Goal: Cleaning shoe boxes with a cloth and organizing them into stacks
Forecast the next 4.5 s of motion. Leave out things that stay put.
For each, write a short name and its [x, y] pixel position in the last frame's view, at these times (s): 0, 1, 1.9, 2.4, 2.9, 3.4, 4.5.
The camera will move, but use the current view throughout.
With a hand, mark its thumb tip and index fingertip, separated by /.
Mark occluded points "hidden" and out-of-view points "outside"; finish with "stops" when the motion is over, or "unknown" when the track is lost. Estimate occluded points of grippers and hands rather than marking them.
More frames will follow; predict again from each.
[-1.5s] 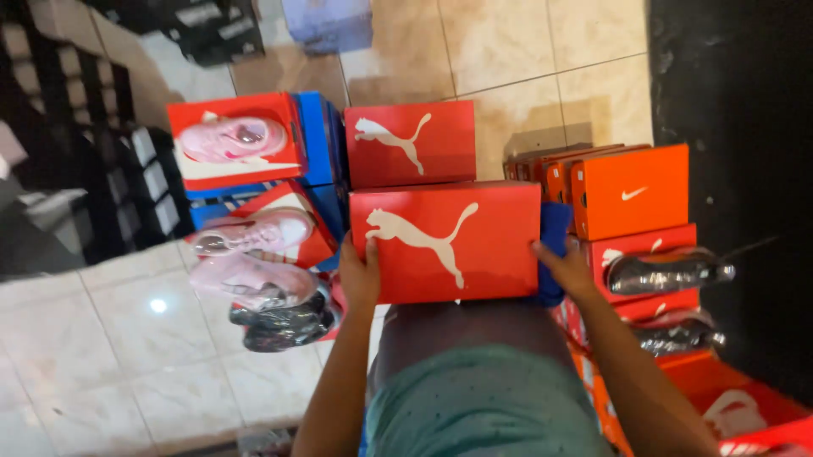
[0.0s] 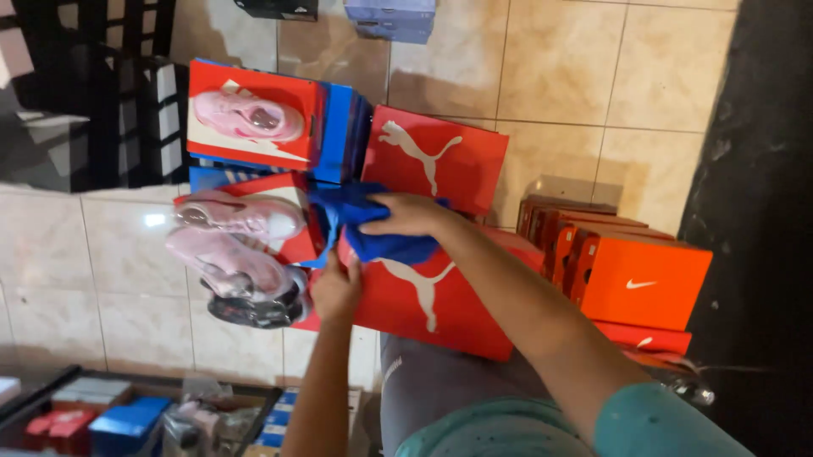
blue cloth: [375, 226] [498, 243] [485, 260] [504, 280] [482, 308] [509, 308] [369, 264]
red Puma shoe box: [438, 289] [439, 276] [414, 280] [417, 282] [427, 273] [415, 270] [411, 298]
left hand: [356, 258]/[336, 251] [361, 252]/[344, 260] [327, 257]/[334, 233] [338, 270]/[335, 234] [354, 250]/[343, 229] [367, 250]/[339, 234] [308, 280]/[290, 253]
right hand: [365, 233]/[367, 201] [497, 252]/[474, 225] [460, 302]/[465, 262] [461, 312]/[478, 275] [439, 348]/[468, 306] [486, 318]/[514, 290] [344, 309]/[357, 252]

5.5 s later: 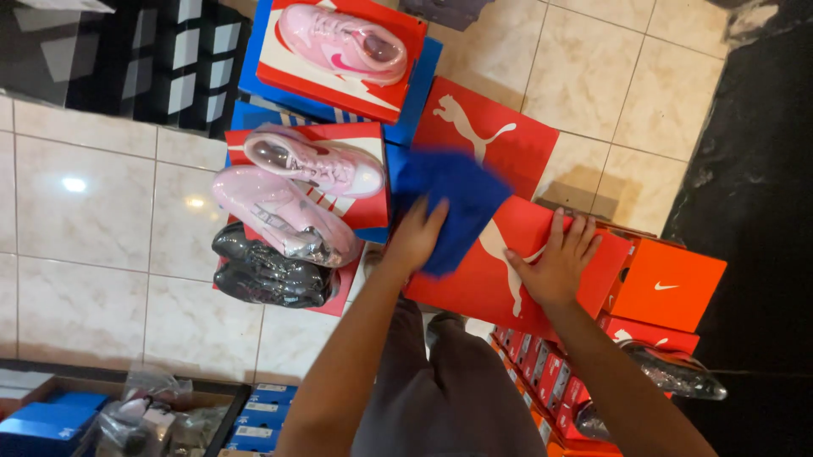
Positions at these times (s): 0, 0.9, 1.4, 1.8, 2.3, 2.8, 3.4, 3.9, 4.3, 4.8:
blue cloth: [447, 206] [488, 316] [515, 329] [487, 320] [546, 367] [541, 209] [553, 117] [559, 106] [643, 169] [619, 167]
red Puma shoe box: [518, 264] [497, 265] [499, 260] [503, 268] [540, 293] [549, 255] [500, 228] [503, 224] [476, 222] [501, 216]
left hand: [444, 203]/[437, 195] [465, 307]/[481, 303] [521, 313]/[539, 316] [467, 308]/[470, 296] [550, 354]/[547, 333] [590, 222]/[579, 197] [578, 145]/[571, 99] [587, 137]/[584, 101] [648, 212]/[670, 178] [635, 211]/[652, 173]
right hand: [506, 255]/[558, 209] [520, 250]/[551, 214] [512, 248]/[518, 203] [518, 253]/[528, 212] [589, 240]/[578, 197] [658, 235]/[632, 215] [628, 237]/[614, 220] [632, 229]/[611, 216] [608, 229]/[579, 218] [638, 210]/[600, 197]

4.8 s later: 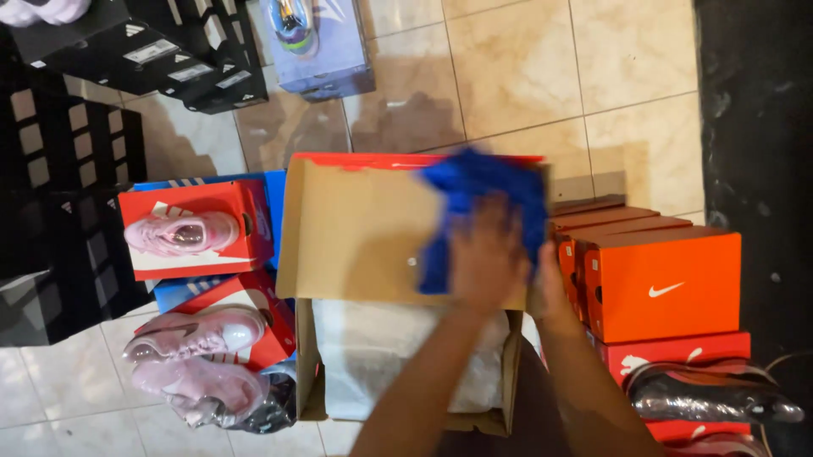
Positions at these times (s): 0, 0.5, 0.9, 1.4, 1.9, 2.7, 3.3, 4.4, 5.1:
blue cloth: [485, 216] [405, 212] [353, 227] outside [298, 440] [525, 223] [532, 205] [554, 169] [493, 234]
red Puma shoe box: [413, 292] [425, 297] [425, 294] [433, 359] [410, 362] [626, 133] [588, 155] [579, 174] [579, 174]
left hand: [526, 254]/[521, 210] [441, 214]/[423, 200] [394, 253]/[385, 218] outside [317, 390]/[286, 353] [525, 175]/[514, 172] [532, 177]/[526, 180] [543, 148]/[541, 156] [388, 242]/[380, 234]
right hand: [557, 234]/[520, 227] [535, 242]/[535, 219] [544, 239]/[525, 222] [624, 343]/[543, 303] [504, 363]/[509, 346] [750, 115]/[756, 101] [644, 138]/[643, 131] [610, 130]/[608, 122] [487, 231]/[504, 214]

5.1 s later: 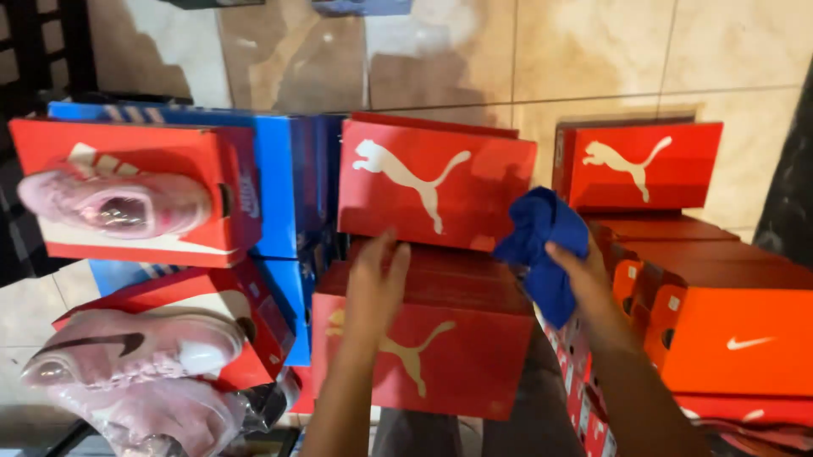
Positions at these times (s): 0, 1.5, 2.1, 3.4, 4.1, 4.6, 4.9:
blue cloth: [544, 248] [611, 437] [383, 431] [389, 368] [374, 339] [553, 375] [333, 375]
red Puma shoe box: [422, 345] [467, 393] [440, 392] [445, 386] [441, 387] [434, 386] [458, 387]
left hand: [407, 248]/[395, 231] [332, 413]/[276, 370] [291, 390]/[281, 343] [330, 367]/[301, 352] [314, 381]/[295, 361] [304, 386]/[290, 355] [286, 387]/[294, 349]
right hand: [539, 245]/[561, 222] [629, 438]/[618, 416] [355, 431]/[354, 392] [372, 396]/[366, 316] [338, 356]/[332, 284] [539, 386]/[540, 320] [322, 403]/[291, 369]

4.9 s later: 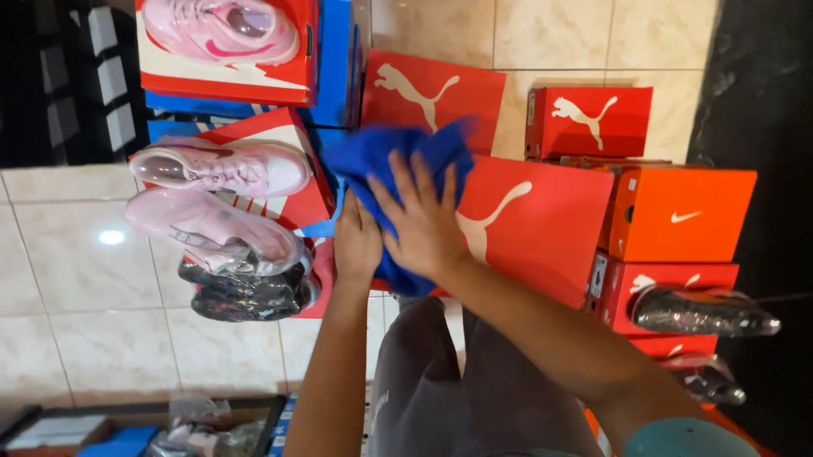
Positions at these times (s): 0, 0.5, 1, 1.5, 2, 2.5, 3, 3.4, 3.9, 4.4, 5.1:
blue cloth: [400, 190] [486, 202] [561, 204] [558, 259] [535, 299] [544, 271] [456, 223] [386, 234] [380, 240] [396, 233] [482, 276]
red Puma shoe box: [489, 228] [476, 227] [465, 221] [458, 220] [461, 223] [466, 216] [493, 220] [480, 224] [488, 217] [492, 218] [475, 223]
left hand: [361, 200]/[361, 179] [368, 193]/[364, 176] [381, 191]/[368, 177] [392, 191]/[361, 198] [404, 192]/[365, 198] [397, 190]/[361, 202] [380, 194]/[369, 197] [428, 229]/[405, 194] [391, 236]/[386, 220] [396, 191]/[384, 206] [451, 275]/[458, 276]
right hand: [385, 227]/[369, 177] [448, 210]/[457, 163] [522, 204]/[546, 163] [558, 258]/[606, 226] [541, 281]/[545, 268] [570, 236]/[558, 235] [406, 237]/[418, 186] [469, 171]/[488, 124] [474, 173]/[501, 148] [477, 178]/[496, 148] [490, 201]/[489, 152]

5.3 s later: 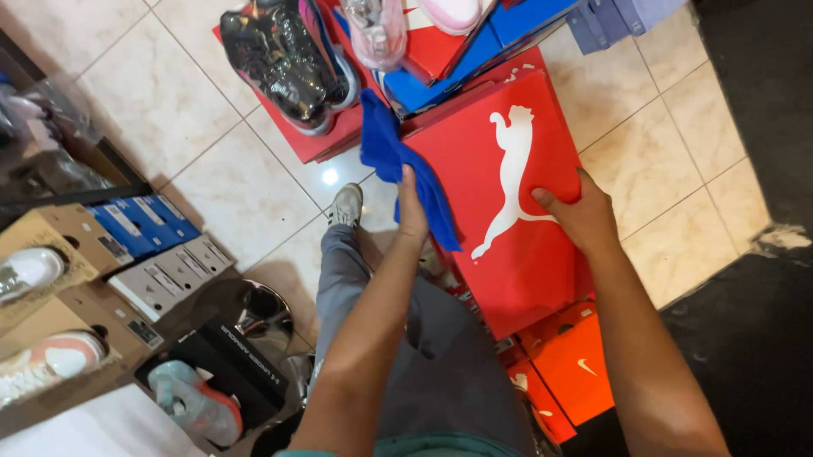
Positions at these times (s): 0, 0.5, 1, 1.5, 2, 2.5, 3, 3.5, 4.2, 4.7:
blue cloth: [404, 168] [452, 236] [478, 295] [399, 165] [447, 311] [629, 203] [636, 161] [640, 160] [643, 215] [638, 205]
red Puma shoe box: [502, 203] [501, 199] [492, 196] [498, 194] [496, 220] [606, 177] [498, 188] [484, 191] [514, 180] [479, 189]
left hand: [405, 155]/[404, 156] [464, 211]/[450, 200] [473, 276]/[467, 270] [409, 164]/[419, 157] [449, 329]/[453, 310] [659, 264]/[654, 229] [669, 221]/[647, 200] [666, 238]/[640, 216] [636, 273]/[705, 265] [655, 261]/[664, 242]
right hand: [526, 189]/[556, 170] [534, 184]/[560, 169] [532, 180]/[556, 170] [533, 178]/[557, 166] [577, 190]/[561, 169] [706, 316]/[675, 279] [573, 314]/[574, 283] [565, 304]/[565, 280] [607, 302]/[578, 280] [564, 300]/[560, 276]

